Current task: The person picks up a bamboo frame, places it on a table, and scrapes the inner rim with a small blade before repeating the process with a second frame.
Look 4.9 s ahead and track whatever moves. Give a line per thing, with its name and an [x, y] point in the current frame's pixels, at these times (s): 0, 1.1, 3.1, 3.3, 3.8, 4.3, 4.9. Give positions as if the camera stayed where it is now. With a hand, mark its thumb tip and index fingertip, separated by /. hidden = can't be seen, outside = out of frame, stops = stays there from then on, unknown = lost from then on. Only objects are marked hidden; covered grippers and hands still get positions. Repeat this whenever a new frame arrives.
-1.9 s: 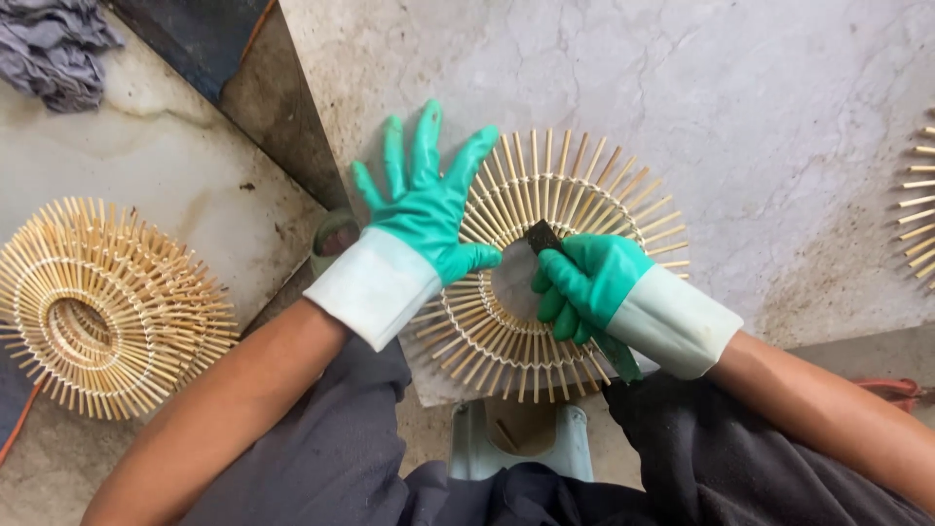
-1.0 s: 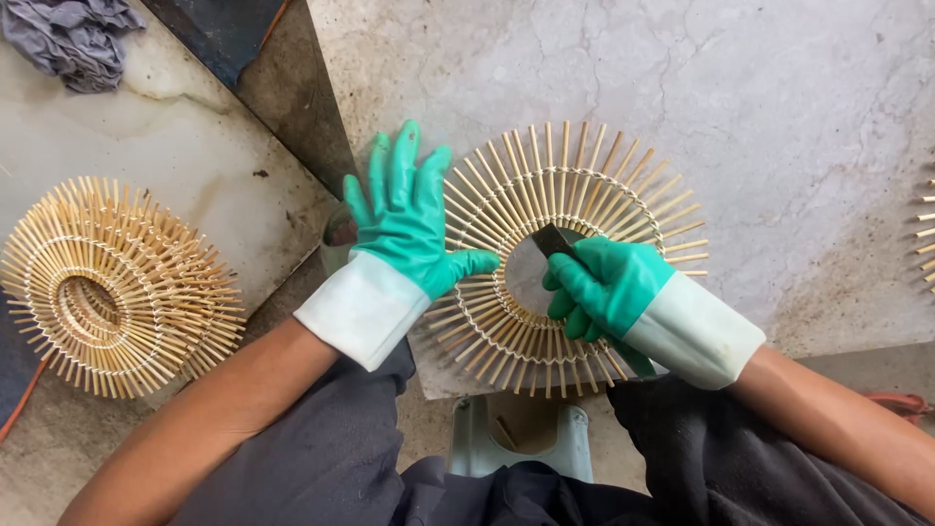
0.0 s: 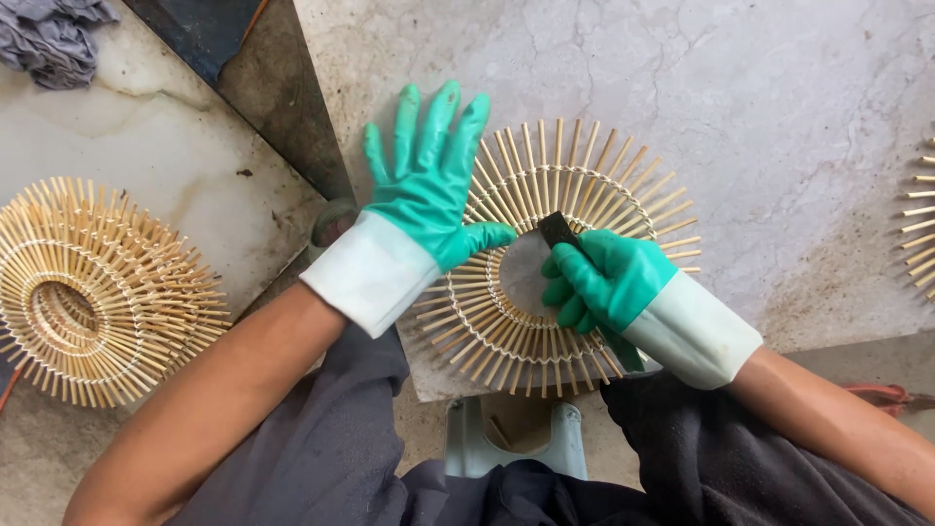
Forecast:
dark blade with green handle: [592, 292] [592, 288] [733, 250] [699, 268] [593, 315] [597, 299] [596, 296]
left hand: [508, 236]/[471, 103] [505, 251]/[469, 124] [382, 290]/[322, 180] [470, 279]/[435, 164] [514, 198]/[481, 85] [514, 249]/[472, 105] [514, 253]/[468, 106]
right hand: [556, 256]/[553, 290] [548, 239]/[549, 284] [697, 226]/[705, 237] [668, 266]/[680, 275] [557, 274]/[558, 306] [567, 259]/[556, 290] [556, 246]/[551, 287]

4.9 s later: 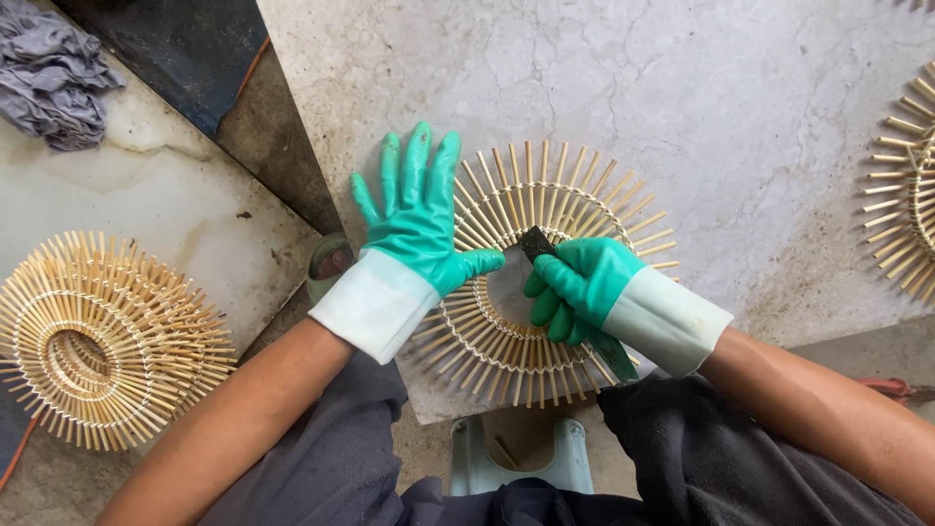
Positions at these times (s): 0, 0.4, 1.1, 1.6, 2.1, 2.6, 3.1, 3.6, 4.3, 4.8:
left hand: [500, 270]/[446, 138] [496, 270]/[434, 156] [501, 272]/[459, 151] [487, 278]/[428, 169] [487, 278]/[419, 170] [486, 275]/[418, 165] [490, 274]/[429, 161] [488, 278]/[436, 160] [489, 278]/[434, 165] [491, 278]/[451, 162]
right hand: [535, 260]/[535, 300] [529, 263]/[533, 300] [530, 261]/[534, 301] [534, 258]/[535, 298] [538, 302]/[545, 308] [525, 271]/[524, 295] [525, 264]/[525, 295] [525, 262]/[525, 294] [519, 269]/[522, 301] [527, 261]/[528, 296]

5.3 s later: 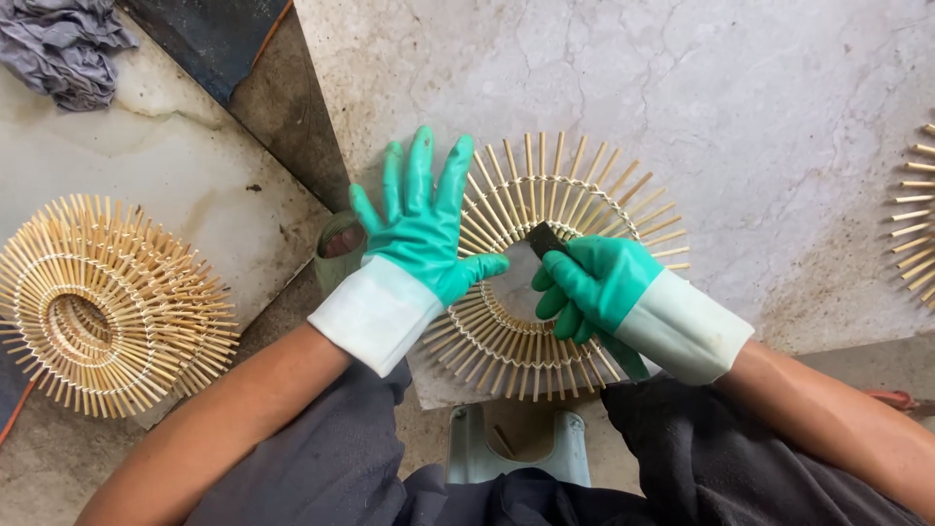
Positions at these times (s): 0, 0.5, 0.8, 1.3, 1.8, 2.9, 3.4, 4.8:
left hand: [505, 272]/[460, 140] [509, 265]/[475, 137] [506, 271]/[476, 146] [507, 265]/[472, 140] [503, 269]/[456, 134] [506, 266]/[461, 150] [506, 264]/[476, 145] [502, 266]/[480, 142]

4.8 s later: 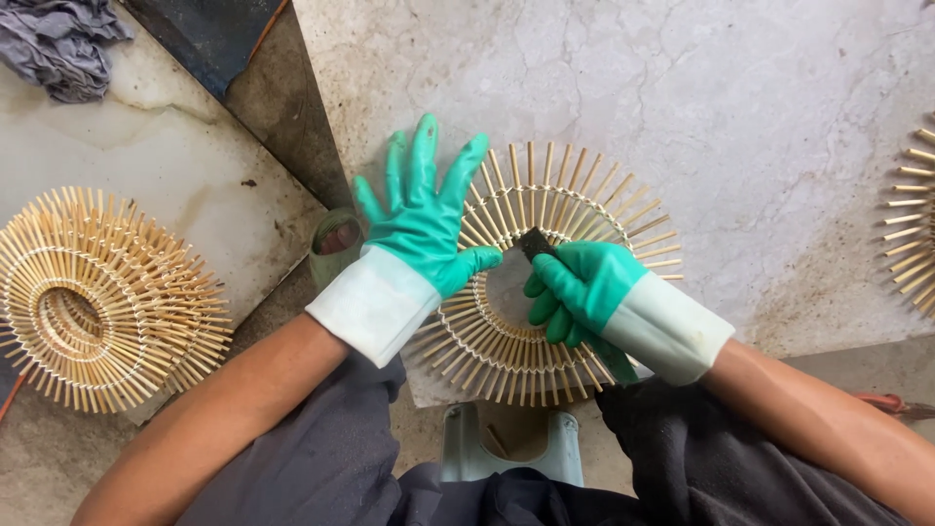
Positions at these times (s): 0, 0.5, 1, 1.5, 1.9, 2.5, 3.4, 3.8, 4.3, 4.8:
left hand: [498, 265]/[477, 141] [499, 265]/[491, 146] [506, 270]/[481, 146] [505, 268]/[470, 136] [497, 273]/[458, 139] [499, 272]/[469, 140] [494, 266]/[457, 144] [495, 269]/[458, 146] [495, 269]/[476, 144] [493, 272]/[459, 148]

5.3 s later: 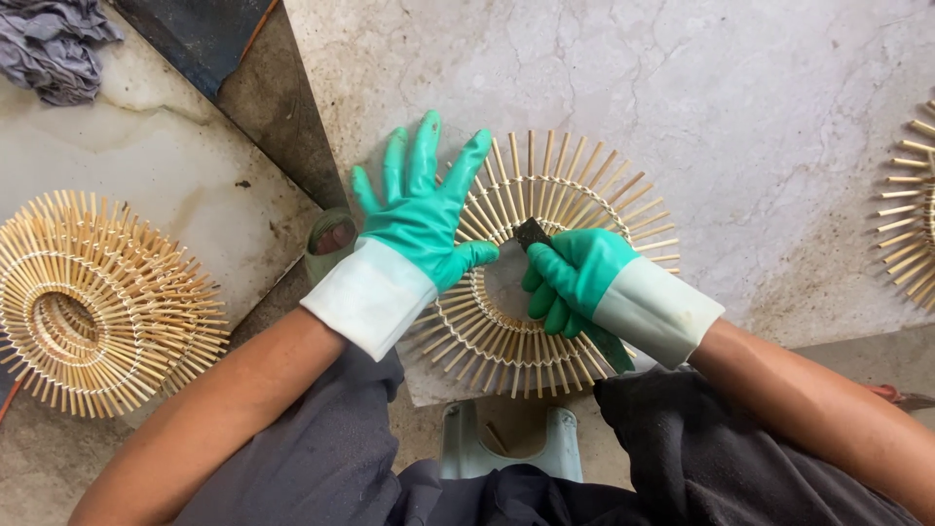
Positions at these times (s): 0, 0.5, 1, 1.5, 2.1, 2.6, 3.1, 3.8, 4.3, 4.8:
dark blade with green handle: [574, 295] [582, 287] [574, 295] [578, 300] [585, 288] [579, 291] [582, 291] [549, 304] [555, 309] [583, 264]
left hand: [494, 261]/[484, 135] [493, 266]/[459, 136] [494, 263]/[469, 137] [494, 264]/[469, 138] [491, 266]/[445, 136] [502, 249]/[477, 127] [499, 252]/[482, 128] [473, 256]/[419, 132] [466, 256]/[397, 137] [463, 259]/[396, 143]
right hand: [528, 248]/[535, 292] [535, 247]/[541, 283] [530, 249]/[534, 293] [531, 248]/[537, 296] [541, 246]/[542, 288] [534, 244]/[537, 290] [535, 245]/[542, 287] [520, 306]/[525, 307] [530, 317]/[527, 301] [567, 277]/[577, 268]

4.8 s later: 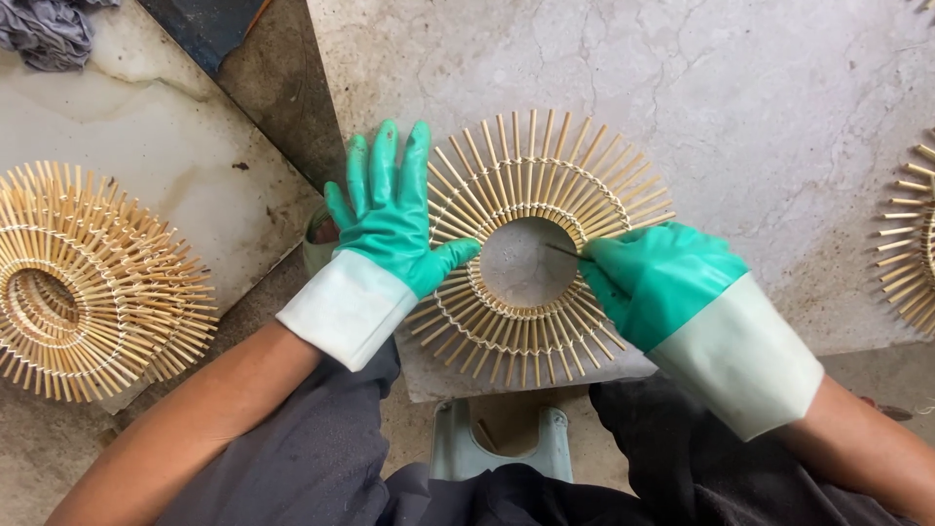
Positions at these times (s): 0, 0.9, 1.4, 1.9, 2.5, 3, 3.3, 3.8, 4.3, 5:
dark blade with green handle: [606, 266] [567, 331] [569, 326] [572, 322] [570, 290] [577, 292] [556, 302] [566, 296] stops
left hand: [475, 254]/[415, 130] [524, 209]/[603, 121] [531, 202]/[594, 115] [489, 252]/[469, 106] [484, 252]/[444, 121] [488, 252]/[445, 117] [497, 250]/[471, 106] [494, 242]/[490, 107] [491, 243]/[470, 109] [486, 249]/[465, 117]
right hand: [590, 278]/[599, 269] [540, 298]/[557, 319] [542, 292]/[558, 312] [544, 290]/[556, 308] [553, 248]/[567, 272] [557, 257]/[574, 275] [527, 270]/[552, 288] [544, 266]/[564, 283] [534, 274]/[556, 284] [541, 271]/[566, 285]

